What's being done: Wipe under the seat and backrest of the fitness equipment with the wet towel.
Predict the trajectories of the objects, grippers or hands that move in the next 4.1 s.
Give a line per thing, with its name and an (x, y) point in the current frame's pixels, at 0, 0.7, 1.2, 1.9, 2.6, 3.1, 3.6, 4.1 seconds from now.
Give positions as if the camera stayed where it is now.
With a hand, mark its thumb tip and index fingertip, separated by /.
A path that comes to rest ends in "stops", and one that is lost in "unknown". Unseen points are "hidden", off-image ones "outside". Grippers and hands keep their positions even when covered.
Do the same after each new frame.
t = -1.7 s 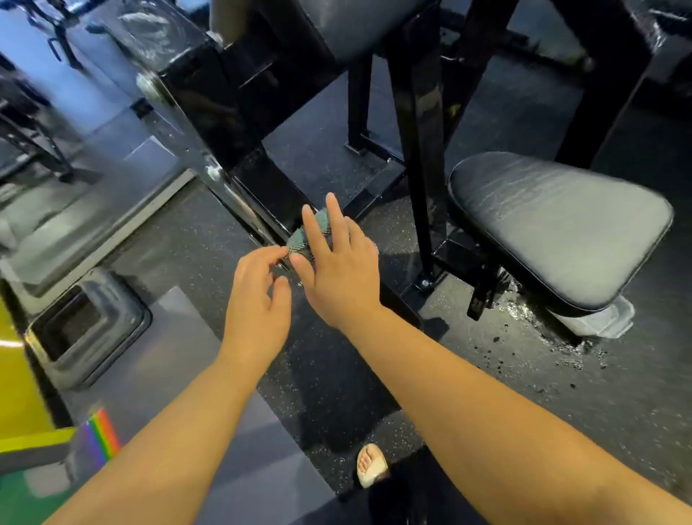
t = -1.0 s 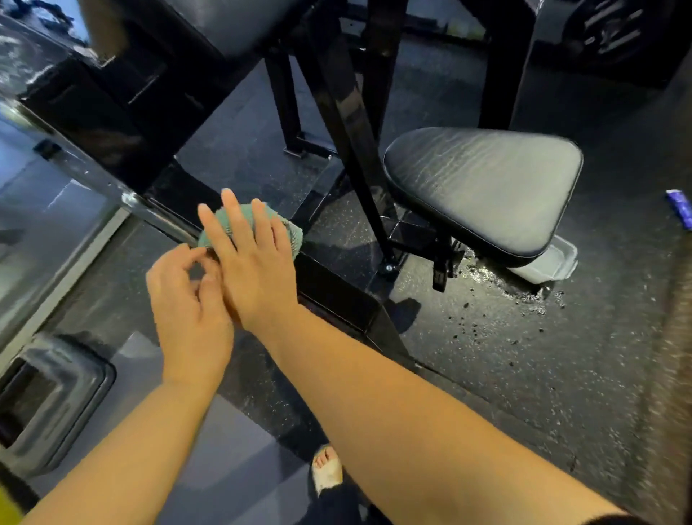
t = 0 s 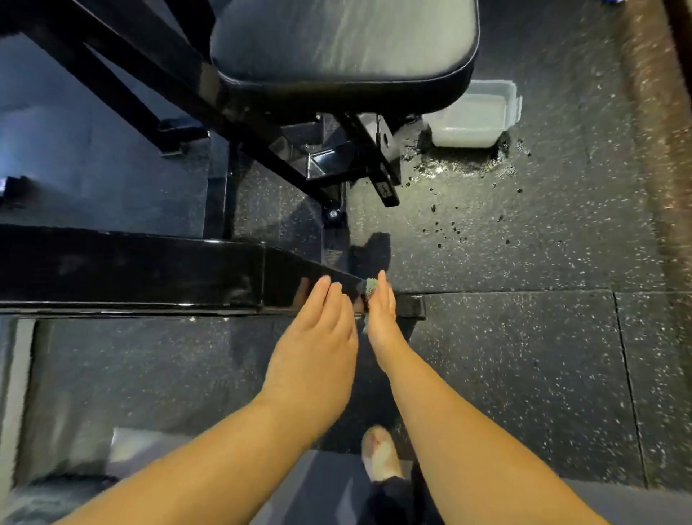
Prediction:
small green towel: (370, 294) (352, 283) (190, 282) outside hidden hidden hidden hidden
left hand: (362, 347)/(378, 294) (310, 362)/(330, 305) outside outside unknown
right hand: (371, 274)/(380, 262) (352, 269)/(359, 250) (114, 276)/(156, 218) outside unknown

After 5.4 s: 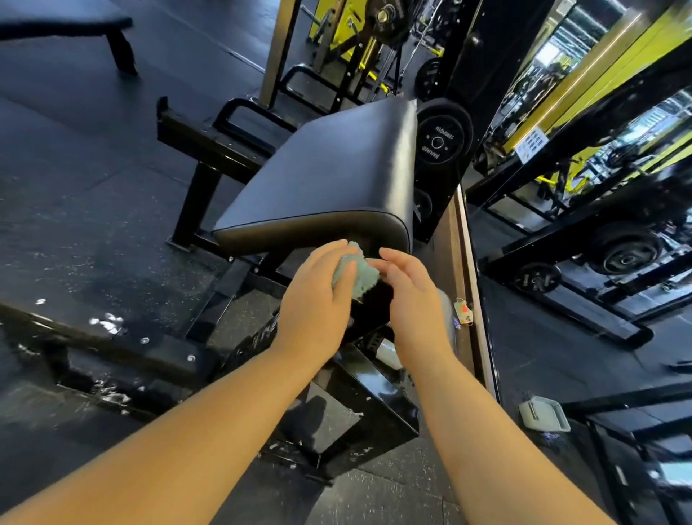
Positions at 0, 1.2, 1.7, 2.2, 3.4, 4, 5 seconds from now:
small green towel: (358, 272) (290, 300) (314, 282) (339, 257) (333, 256) (323, 278) (263, 308)
left hand: (352, 259)/(353, 235) (280, 301)/(282, 284) (306, 287)/(311, 256) (333, 266)/(338, 231) (332, 263)/(329, 230) (324, 294)/(320, 254) (255, 280)/(263, 275)
right hand: (389, 266)/(376, 250) (353, 232)/(331, 257) (349, 238)/(330, 259) (357, 237)/(340, 258) (365, 234)/(351, 251) (373, 238)/(361, 250) (368, 238)/(350, 246)

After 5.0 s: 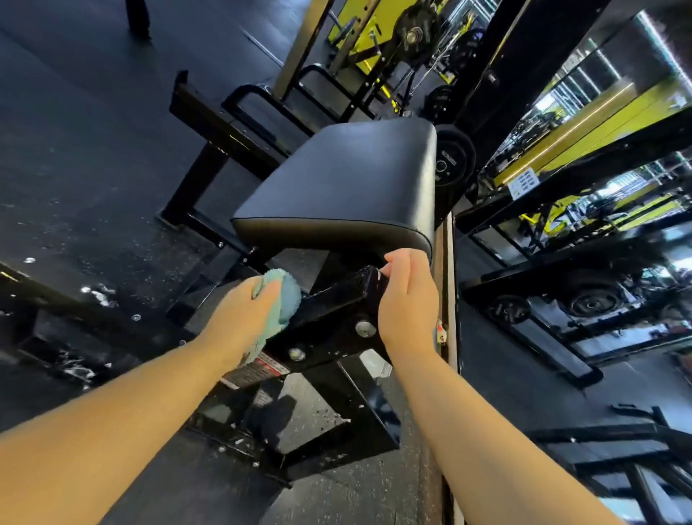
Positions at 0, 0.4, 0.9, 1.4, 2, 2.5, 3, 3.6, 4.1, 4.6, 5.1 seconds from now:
small green towel: (278, 306) (321, 290) (318, 293) (335, 292) (361, 289) (323, 301) (334, 294) (285, 316) (323, 302) (313, 306) (315, 305)
left hand: (277, 277)/(282, 273) (309, 278)/(310, 267) (315, 289)/(320, 268) (370, 255)/(376, 240) (358, 285)/(362, 247) (317, 294)/(325, 269) (321, 288)/(325, 262) (279, 308)/(282, 297) (314, 286)/(319, 271) (305, 291)/(311, 277) (305, 292)/(309, 272)
right hand: (400, 257)/(380, 261) (397, 261)/(369, 260) (391, 259)/(371, 267) (412, 264)/(398, 266) (404, 278)/(381, 278) (394, 269)/(373, 266) (389, 271)/(369, 266) (389, 277)/(367, 268) (387, 274)/(369, 268) (383, 270)/(364, 266) (377, 282)/(364, 270)

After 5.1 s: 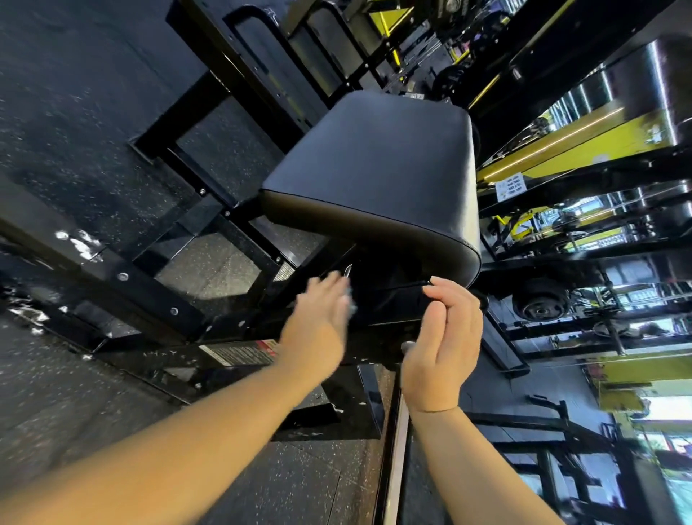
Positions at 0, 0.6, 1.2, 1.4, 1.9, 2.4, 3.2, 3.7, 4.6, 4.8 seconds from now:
small green towel: (349, 304) (339, 301) (274, 315) (290, 308) (454, 307) (437, 338) (356, 334) (366, 364) (369, 350) (348, 364)
left hand: (343, 290)/(345, 265) (331, 290)/(335, 270) (269, 308)/(271, 296) (284, 299)/(284, 288) (467, 293)/(470, 263) (434, 338)/(458, 289) (354, 345)/(367, 303) (346, 345)/(394, 359) (359, 351)/(393, 337) (354, 373)/(385, 356)
right hand: (442, 303)/(423, 284) (434, 347)/(457, 313) (307, 397)/(352, 354) (302, 399)/(350, 353) (399, 368)/(411, 355) (446, 367)/(466, 352) (378, 359)/(362, 344) (371, 356)/(364, 347) (365, 364)/(385, 342) (366, 362)/(385, 339)

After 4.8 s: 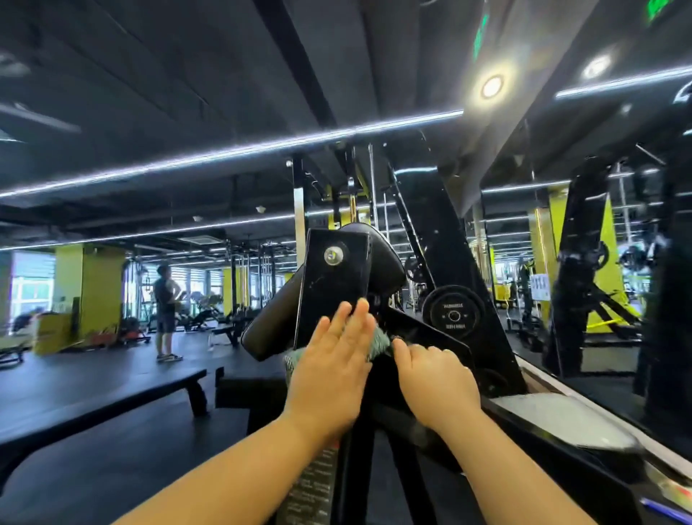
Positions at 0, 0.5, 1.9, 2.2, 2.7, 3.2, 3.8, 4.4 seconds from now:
small green towel: (351, 346) (324, 315) (365, 332) (374, 259) (331, 315) (275, 387) (292, 328) (356, 329)
left hand: (366, 348)/(362, 305) (332, 313)/(305, 277) (369, 347)/(362, 301) (383, 252)/(369, 206) (349, 335)/(316, 298) (290, 399)/(257, 375) (292, 345)/(281, 317) (340, 347)/(355, 317)
right hand: (413, 368)/(395, 329) (417, 378)/(395, 325) (412, 366)/(395, 327) (414, 364)/(394, 320) (399, 346)/(403, 366) (405, 345)/(410, 374) (407, 351)/(410, 384) (404, 345)/(407, 368)

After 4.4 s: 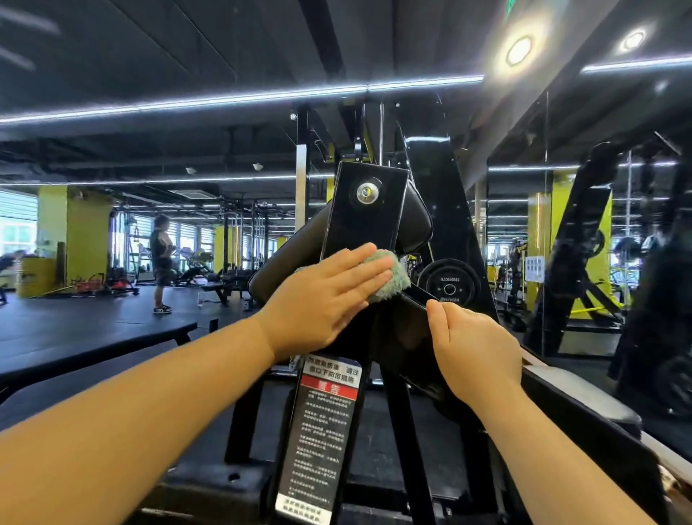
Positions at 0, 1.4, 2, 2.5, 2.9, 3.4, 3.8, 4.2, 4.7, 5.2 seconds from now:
small green towel: (385, 276) (360, 394) (412, 331) (478, 366) (530, 397) (544, 416) (527, 389) (412, 391) (428, 354) (539, 429)
left hand: (366, 294)/(384, 263) (352, 423)/(364, 376) (375, 348)/(400, 296) (355, 321)/(342, 315) (356, 329)/(327, 309) (405, 307)/(413, 288) (398, 303)/(403, 295) (398, 300)/(410, 294) (392, 301)/(410, 287) (437, 363)/(453, 319)
right hand: (435, 298)/(432, 323) (394, 454)/(406, 403) (360, 354)/(416, 299) (445, 365)/(487, 328) (492, 406)/(539, 374) (505, 427)/(550, 395) (491, 416)/(514, 372) (402, 361)/(418, 320) (380, 327)/(420, 288) (485, 417)/(546, 391)

